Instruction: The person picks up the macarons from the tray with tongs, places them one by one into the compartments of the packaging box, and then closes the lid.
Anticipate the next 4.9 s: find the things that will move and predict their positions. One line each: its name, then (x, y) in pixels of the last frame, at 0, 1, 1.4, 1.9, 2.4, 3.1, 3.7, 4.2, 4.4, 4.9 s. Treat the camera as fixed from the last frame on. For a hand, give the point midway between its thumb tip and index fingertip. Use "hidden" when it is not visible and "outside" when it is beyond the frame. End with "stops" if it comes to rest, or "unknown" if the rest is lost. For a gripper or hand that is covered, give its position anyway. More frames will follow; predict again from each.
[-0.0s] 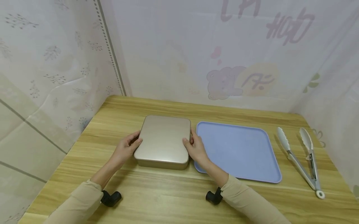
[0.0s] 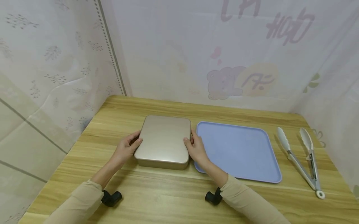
left hand: (136, 135) (136, 133) (136, 133) (136, 125) (138, 127) (137, 127) (137, 125) (144, 115) stops
right hand: (182, 134) (179, 137) (182, 135) (185, 126) (183, 128) (182, 128) (186, 126) (184, 119) stops

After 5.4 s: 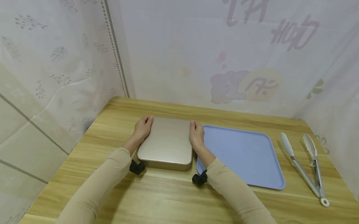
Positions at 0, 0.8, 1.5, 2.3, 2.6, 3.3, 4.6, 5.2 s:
left hand: (148, 117) (147, 118) (148, 118) (147, 117) (148, 117) (148, 118) (147, 117) (138, 132)
right hand: (186, 124) (186, 122) (187, 125) (188, 129) (186, 131) (188, 130) (189, 133) (189, 136)

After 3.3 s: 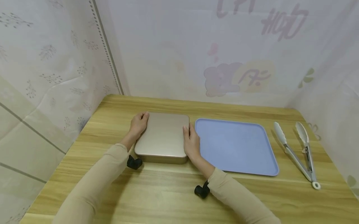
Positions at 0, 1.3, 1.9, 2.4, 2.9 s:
left hand: (143, 114) (142, 114) (134, 128) stops

